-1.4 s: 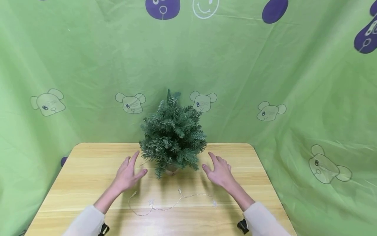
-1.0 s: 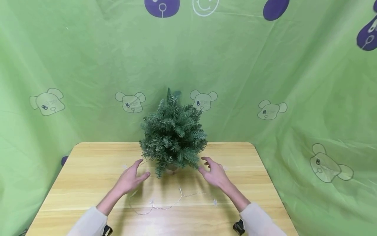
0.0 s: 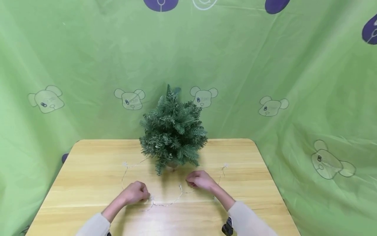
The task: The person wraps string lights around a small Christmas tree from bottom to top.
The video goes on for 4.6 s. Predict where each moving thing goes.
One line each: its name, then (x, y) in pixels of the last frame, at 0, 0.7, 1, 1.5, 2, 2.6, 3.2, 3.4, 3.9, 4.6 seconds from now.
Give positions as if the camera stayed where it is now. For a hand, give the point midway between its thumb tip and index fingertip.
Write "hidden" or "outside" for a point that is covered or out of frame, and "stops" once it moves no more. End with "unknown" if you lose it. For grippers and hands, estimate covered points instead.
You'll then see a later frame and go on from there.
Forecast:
white star string lights: (171, 204) (171, 204) (170, 204) (170, 207) (170, 209) (171, 207) (172, 192) (173, 189) (174, 181) (175, 175)
left hand: (158, 196) (158, 206) (159, 206) (161, 205) (160, 205) (162, 199) (160, 192) (158, 189) (147, 186) (143, 181)
right hand: (197, 180) (194, 189) (194, 192) (194, 194) (193, 195) (195, 193) (200, 190) (204, 187) (216, 178) (221, 172)

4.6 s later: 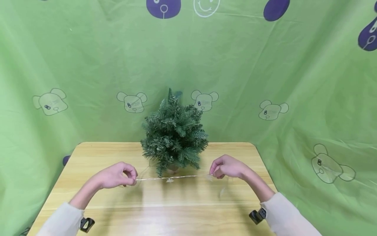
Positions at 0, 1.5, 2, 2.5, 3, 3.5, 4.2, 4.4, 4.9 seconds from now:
white star string lights: (176, 177) (184, 183) (185, 175) (185, 162) (186, 158) (187, 155) (188, 160) (189, 160) (192, 162)
left hand: (145, 183) (125, 184) (120, 164) (116, 142) (114, 134) (116, 126) (122, 141) (126, 150) (128, 161)
right hand: (222, 174) (248, 181) (249, 181) (248, 175) (251, 171) (250, 170) (252, 170) (253, 170) (258, 166)

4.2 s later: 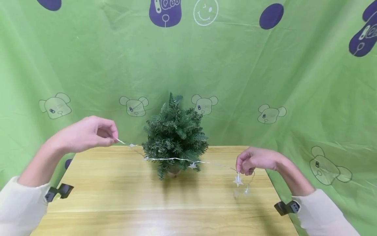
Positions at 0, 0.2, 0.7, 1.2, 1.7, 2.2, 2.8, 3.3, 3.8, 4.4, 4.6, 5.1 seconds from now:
white star string lights: (188, 161) (189, 161) (193, 163) (201, 172) (211, 174) (217, 171) (221, 166) (219, 157) (217, 158) (217, 156) (220, 155) (232, 161)
left hand: (126, 142) (129, 151) (131, 161) (140, 167) (159, 176) (183, 172) (201, 162) (200, 153) (198, 153) (210, 150) (229, 146) (249, 150)
right hand: (251, 171) (252, 171) (257, 167) (264, 162) (266, 157) (267, 155) (267, 156) (267, 156) (266, 156) (264, 154) (262, 152) (260, 151)

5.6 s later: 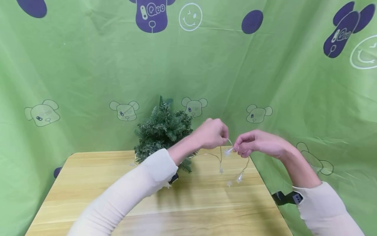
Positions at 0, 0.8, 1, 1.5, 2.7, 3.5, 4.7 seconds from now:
white star string lights: (217, 156) (216, 135) (216, 132) (215, 132) (197, 119) (189, 113) (185, 113)
left hand: (235, 142) (227, 108) (226, 105) (220, 111) (196, 100) (180, 94) (168, 108)
right hand: (245, 150) (245, 150) (245, 150) (244, 151) (239, 144) (240, 143) (237, 144)

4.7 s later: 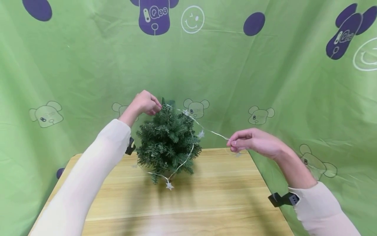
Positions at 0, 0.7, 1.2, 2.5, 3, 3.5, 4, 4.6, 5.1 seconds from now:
white star string lights: (187, 114) (187, 115) (185, 113) (189, 115) (186, 114) (181, 116) (176, 121) (174, 126) (172, 128)
left hand: (170, 109) (195, 98) (210, 129) (188, 95) (173, 91) (157, 99) (150, 109) (147, 111) (145, 112)
right hand: (238, 145) (237, 145) (239, 146) (231, 145) (225, 142) (220, 136) (219, 134) (212, 138) (206, 139)

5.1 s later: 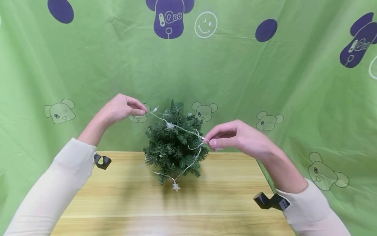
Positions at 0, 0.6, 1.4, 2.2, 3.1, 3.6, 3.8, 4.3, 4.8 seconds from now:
white star string lights: (183, 130) (180, 137) (179, 139) (182, 140) (181, 146) stops
left hand: (155, 112) (156, 119) (160, 132) (163, 134) (162, 134) (161, 131) (161, 128) (169, 123) (173, 124)
right hand: (217, 142) (212, 147) (221, 145) (234, 143) (230, 150) (227, 133) (224, 125) (218, 112) (207, 107)

